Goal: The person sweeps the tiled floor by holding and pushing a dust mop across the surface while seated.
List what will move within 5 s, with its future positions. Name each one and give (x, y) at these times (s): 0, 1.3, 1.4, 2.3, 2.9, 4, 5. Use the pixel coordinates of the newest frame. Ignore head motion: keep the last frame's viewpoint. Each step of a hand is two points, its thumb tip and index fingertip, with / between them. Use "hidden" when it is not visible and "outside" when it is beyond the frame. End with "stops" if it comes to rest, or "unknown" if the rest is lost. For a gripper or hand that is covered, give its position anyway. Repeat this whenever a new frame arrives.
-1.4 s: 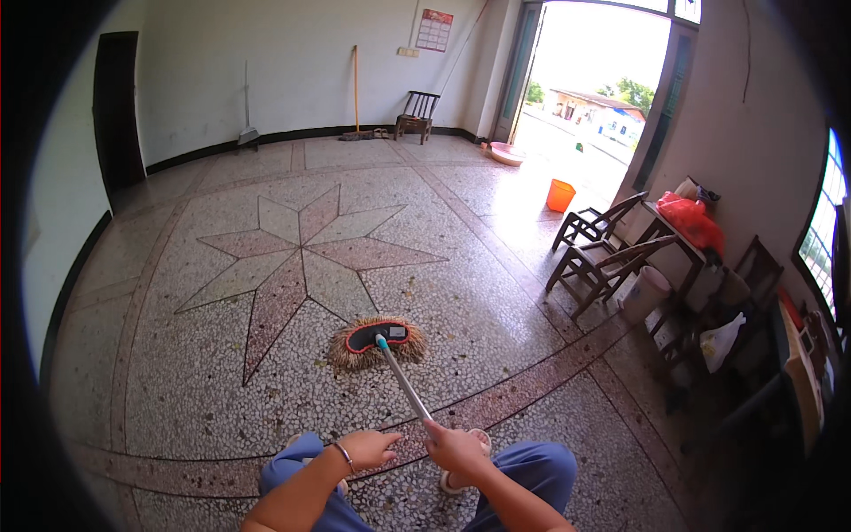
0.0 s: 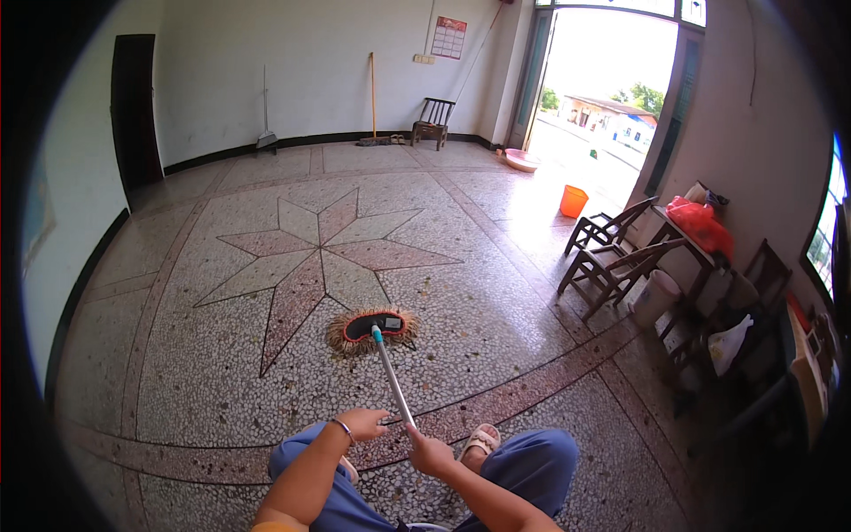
dust mop with metal handle: (378, 335) (372, 390) (379, 408) (343, 367) (326, 367) (301, 363) (296, 375)
left hand: (387, 430)/(387, 414) (380, 442)/(379, 424) (387, 445)/(388, 426) (390, 440)/(388, 427) (402, 449)/(401, 435) (386, 439)/(384, 428) (394, 442)/(393, 430)
right hand: (413, 452)/(411, 425) (468, 516)/(458, 481) outside/(479, 507) (434, 483)/(431, 456) (430, 455)/(421, 431) (409, 440)/(398, 419) (420, 470)/(410, 454)

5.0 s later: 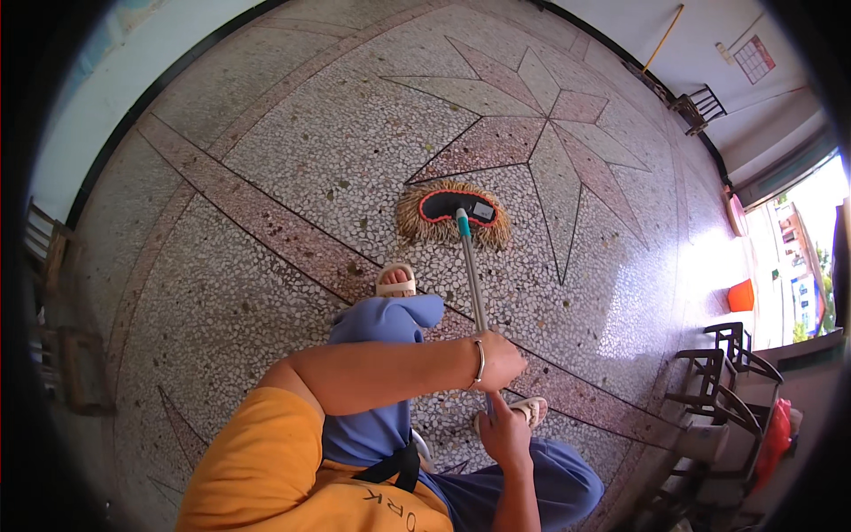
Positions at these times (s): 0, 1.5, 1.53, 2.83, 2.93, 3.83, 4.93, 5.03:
dust mop with metal handle: (463, 225) (580, 259) (579, 255) (599, 308) (600, 308) (559, 369) (542, 379) (540, 382)
left hand: (500, 381)/(509, 366) (508, 382)/(516, 368) (507, 380)/(514, 366) (520, 380)/(509, 392) (515, 377)/(506, 390) (390, 450)/(395, 420) (371, 457)/(379, 427) (371, 461)/(377, 432)
right hand: (486, 416)/(492, 393) (557, 391)/(570, 376) (558, 387)/(571, 372) (513, 387)/(532, 378) (496, 393)/(521, 381) (447, 460)/(446, 454) (427, 476)/(425, 467) (427, 479)/(425, 470)

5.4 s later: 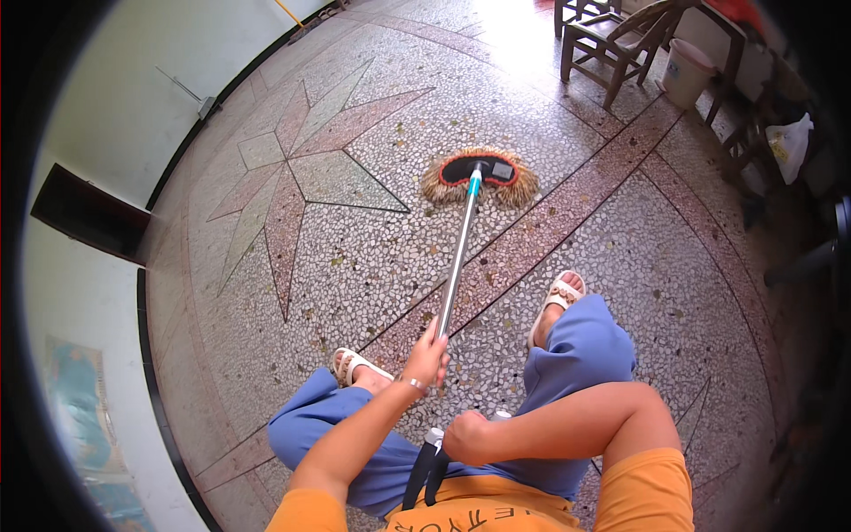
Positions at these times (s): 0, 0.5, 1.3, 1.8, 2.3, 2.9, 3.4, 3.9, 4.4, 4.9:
dust mop with metal handle: (475, 186) (470, 225) (466, 161) (409, 265) (373, 202) (390, 250) (416, 315) (421, 284) (462, 415) (416, 312)
left hand: (446, 340)/(439, 320) (414, 401)/(412, 386) (458, 275)/(466, 283) (381, 440)/(395, 440) (368, 300)/(373, 307) (406, 412)/(401, 395) (431, 498)/(422, 476) (469, 426)/(457, 407) outside (483, 419)/(476, 405)
right hand: (474, 457)/(468, 447) (470, 453)/(464, 446) (469, 449)/(466, 439) (461, 449)/(458, 443) (463, 445)/(460, 439) (472, 456)/(467, 447) (501, 482)/(498, 472) (527, 481)/(523, 476) (524, 481)/(519, 476) (532, 480)/(529, 475)

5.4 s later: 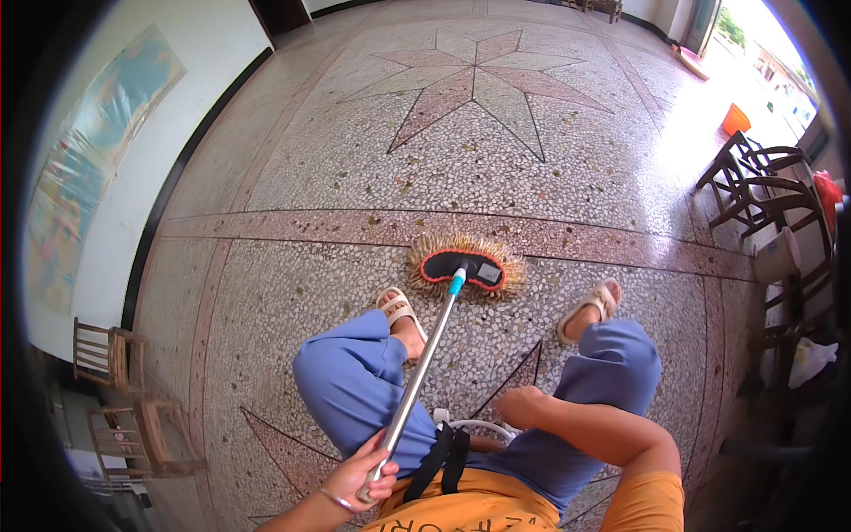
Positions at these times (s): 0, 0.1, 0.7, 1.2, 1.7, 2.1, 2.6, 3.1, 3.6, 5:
dust mop with metal handle: (457, 283) (445, 293) (492, 203) (560, 292) (650, 255) (634, 304) (696, 311) (654, 314) (562, 306) (521, 238)
left hand: (387, 449)/(395, 429) (382, 464)/(389, 442) (466, 330)/(458, 312) (427, 432)/(428, 399) (565, 340)/(560, 319) (494, 380)/(499, 356) (611, 351)/(610, 336) (516, 370)/(518, 353) (423, 443)/(428, 423) (489, 376)/(493, 373)
right hand: (504, 415)/(500, 407) (497, 425)/(494, 416) (488, 412)/(483, 405) (486, 426)/(483, 420) (491, 417)/(490, 415) (478, 446)/(474, 440) (486, 443)/(481, 437) (488, 434)/(487, 428) (484, 440)/(481, 432) (500, 393)/(501, 384)

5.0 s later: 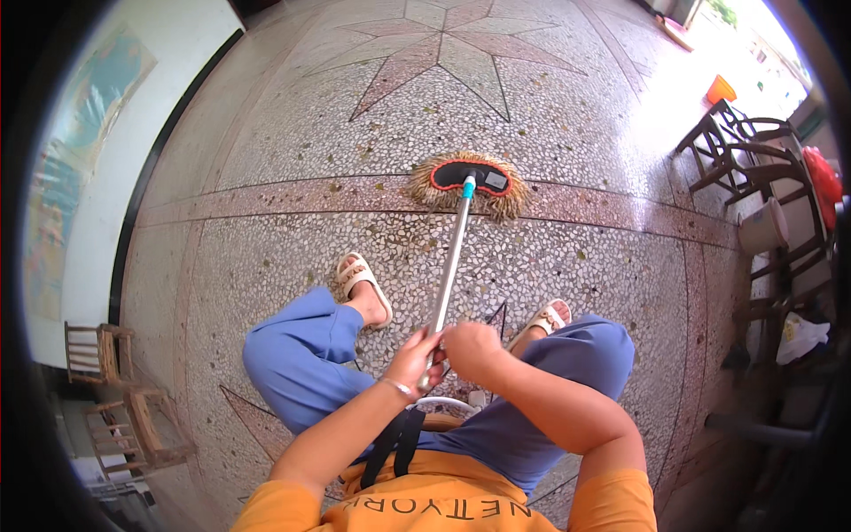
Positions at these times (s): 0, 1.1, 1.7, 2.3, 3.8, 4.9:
dust mop with metal handle: (468, 190) (405, 304) (311, 227) (308, 290) (246, 243) (231, 267)
left hand: (438, 337)/(444, 334) (414, 394)/(414, 389) (403, 396)/(411, 385) (406, 418)/(410, 413) unknown
right hand: (454, 356)/(456, 346) (522, 488)/(524, 478) (403, 349)/(409, 344) (429, 424)/(434, 418) (330, 314)/(333, 317) (306, 342)/(309, 349)

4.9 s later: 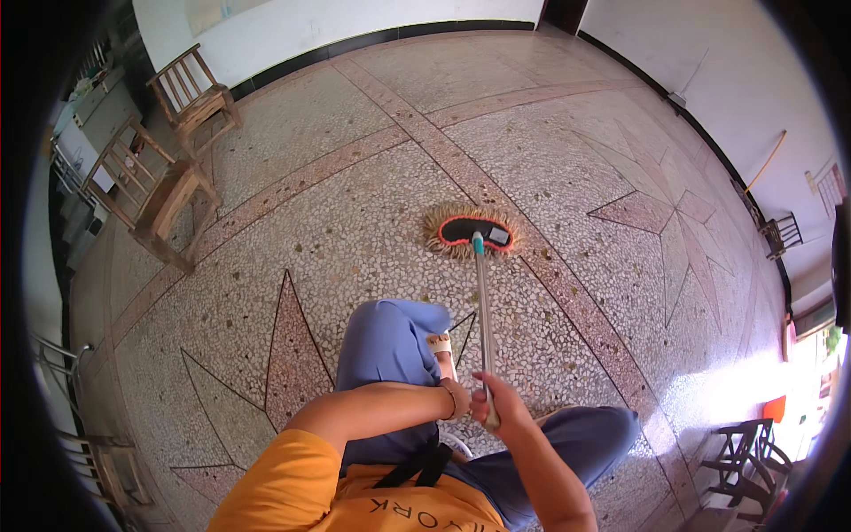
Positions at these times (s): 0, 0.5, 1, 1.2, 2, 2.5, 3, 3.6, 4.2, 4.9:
dust mop with metal handle: (479, 246) (482, 275) (486, 276) (460, 307) (422, 210) (404, 200) (397, 200) (372, 172) (358, 210) (340, 164)
left hand: (458, 409)/(458, 407) (461, 409)/(463, 407) (435, 414)/(433, 408) (455, 452)/(453, 446) (438, 410)/(440, 404) (430, 412)/(436, 410) (431, 383)/(435, 381) (426, 384)/(432, 383) (414, 381)/(421, 382) (411, 372)/(416, 371)
right hand: (485, 374)/(476, 378) (496, 415)/(494, 401) (495, 420)/(504, 398) (510, 477)/(511, 458) (448, 342)/(461, 325) (439, 325)/(451, 309) (431, 334)/(444, 318) (419, 267)/(430, 256) (430, 345)/(438, 323) (382, 261)/(393, 249)

